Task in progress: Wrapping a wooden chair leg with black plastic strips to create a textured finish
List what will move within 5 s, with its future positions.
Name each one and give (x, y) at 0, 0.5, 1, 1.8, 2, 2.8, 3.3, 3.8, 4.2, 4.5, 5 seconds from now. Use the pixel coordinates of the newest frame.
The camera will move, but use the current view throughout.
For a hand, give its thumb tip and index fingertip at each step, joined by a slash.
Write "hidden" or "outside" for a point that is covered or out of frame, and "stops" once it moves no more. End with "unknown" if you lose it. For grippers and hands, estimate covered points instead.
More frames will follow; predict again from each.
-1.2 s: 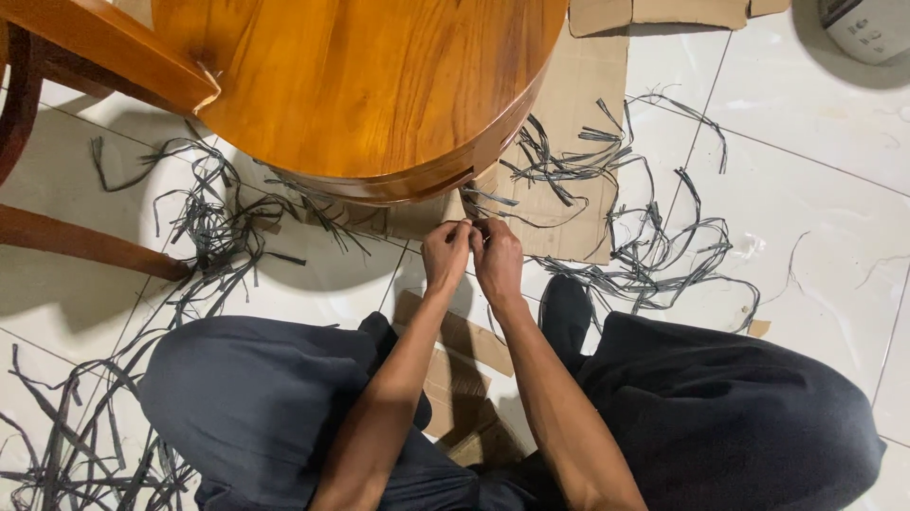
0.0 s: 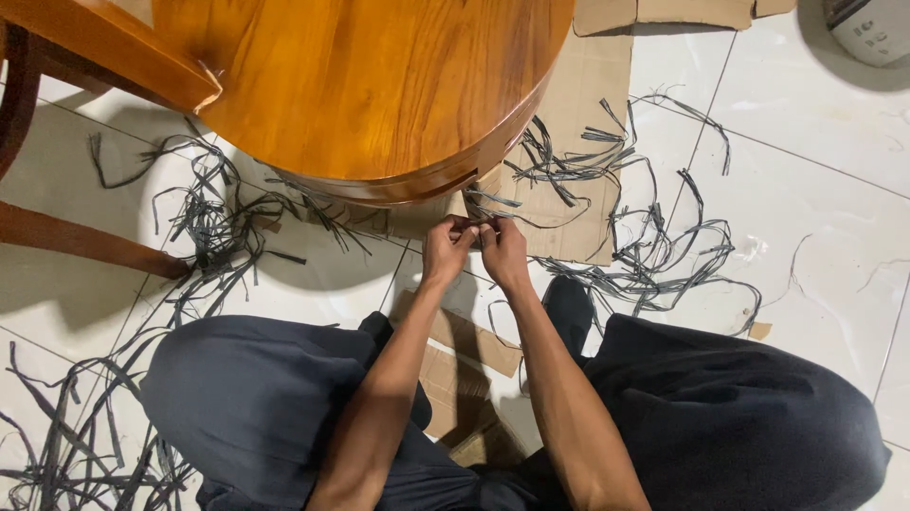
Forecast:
right hand: (484, 227)/(484, 228) (485, 226)/(480, 229) (497, 234)/(491, 235) (492, 230)/(484, 233) (502, 231)/(498, 235) (492, 238)/(484, 244) (487, 237)/(479, 244) (493, 243)/(492, 243) (489, 240)/(487, 246) (493, 239)/(490, 246) (491, 236)/(491, 238)

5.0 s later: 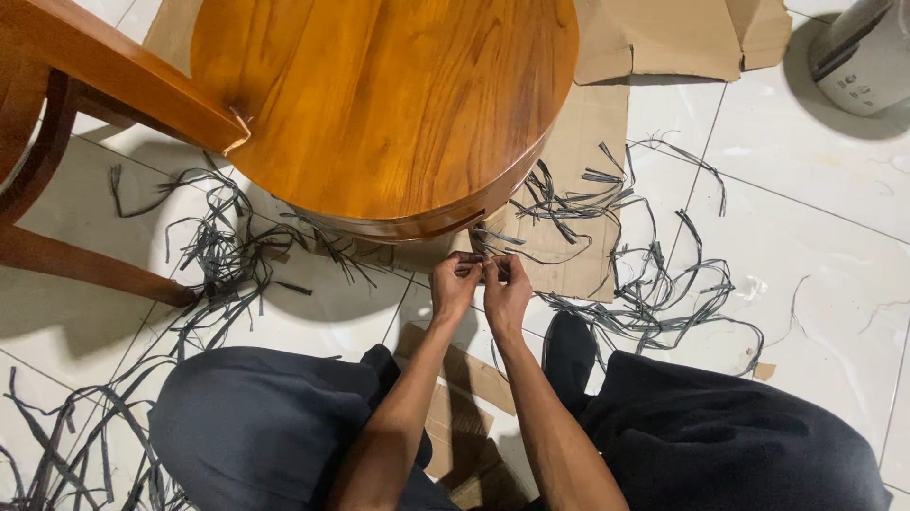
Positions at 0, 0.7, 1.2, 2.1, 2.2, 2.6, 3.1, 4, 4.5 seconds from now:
black plastic tying strip: (481, 264) (479, 267) (480, 263) (482, 266) (481, 265) (481, 267) (485, 264) (493, 247) (493, 247)
left hand: (482, 268)/(482, 261) (471, 269)/(481, 266) (481, 270)/(481, 264) (484, 273)/(479, 264) (482, 273)/(476, 265) (472, 268)/(472, 265) (467, 265)/(464, 263) (442, 309)/(445, 307) (450, 312)/(452, 311)
right hand: (489, 263)/(489, 264) (486, 263)/(483, 261) (489, 264)/(484, 264) (489, 262)/(486, 269) (486, 263)/(484, 271) (488, 266)/(487, 267) (511, 266)/(510, 260) (515, 332)/(509, 332) (516, 322)/(510, 322)

